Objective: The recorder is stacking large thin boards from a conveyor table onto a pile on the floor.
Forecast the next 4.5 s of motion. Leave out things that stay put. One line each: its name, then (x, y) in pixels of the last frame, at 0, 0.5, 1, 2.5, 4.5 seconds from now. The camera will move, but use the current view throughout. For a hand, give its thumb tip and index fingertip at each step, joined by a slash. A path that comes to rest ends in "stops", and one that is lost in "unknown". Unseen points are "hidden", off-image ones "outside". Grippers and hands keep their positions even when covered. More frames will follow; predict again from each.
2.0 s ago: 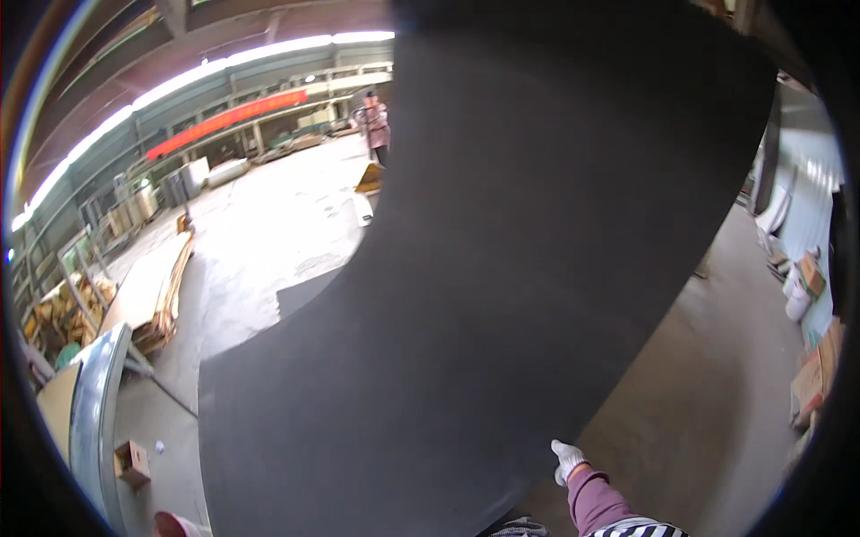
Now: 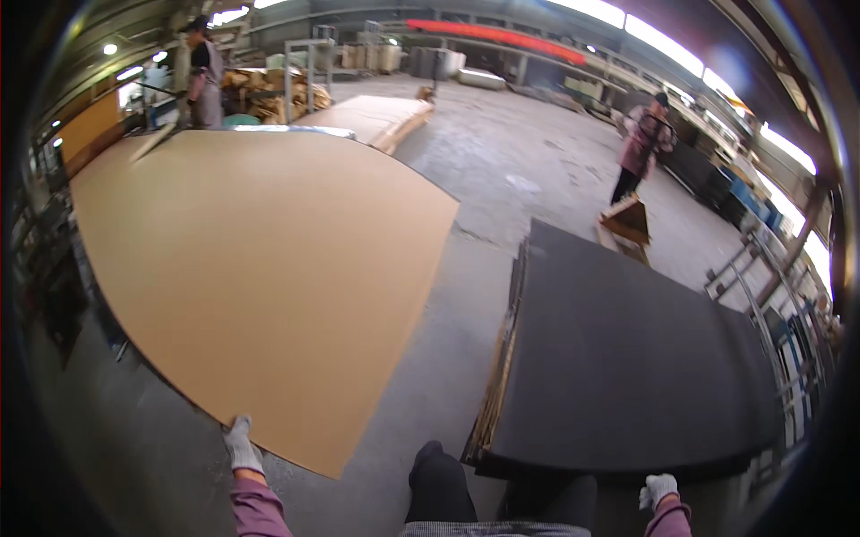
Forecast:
large thin black and tan board: (262, 262) (281, 289) (534, 294) (236, 168) hidden
large thin black and tan board: (638, 349) (638, 349) (638, 349) (670, 360) (324, 260)
left hand: (239, 416)/(236, 411) (343, 488)/(334, 486) (573, 412)/(577, 364) (499, 424)/(490, 425) (189, 355)/(185, 345)
right hand: (649, 480)/(648, 482) (643, 491)/(641, 499) (673, 455)/(668, 444) (644, 466)/(634, 471) (646, 455)/(639, 466)

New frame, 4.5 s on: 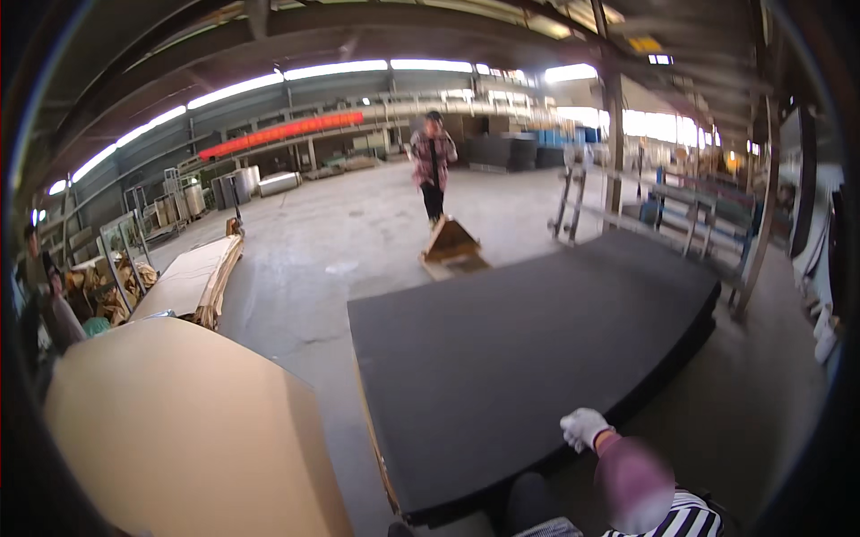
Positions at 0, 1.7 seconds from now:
large thin black and tan board: (181, 436) (66, 400)
large thin black and tan board: (537, 356) (505, 351)
left hand: (149, 535)/(146, 533) (408, 498)/(409, 505)
right hand: (563, 424)/(565, 436) (587, 413)/(582, 418)

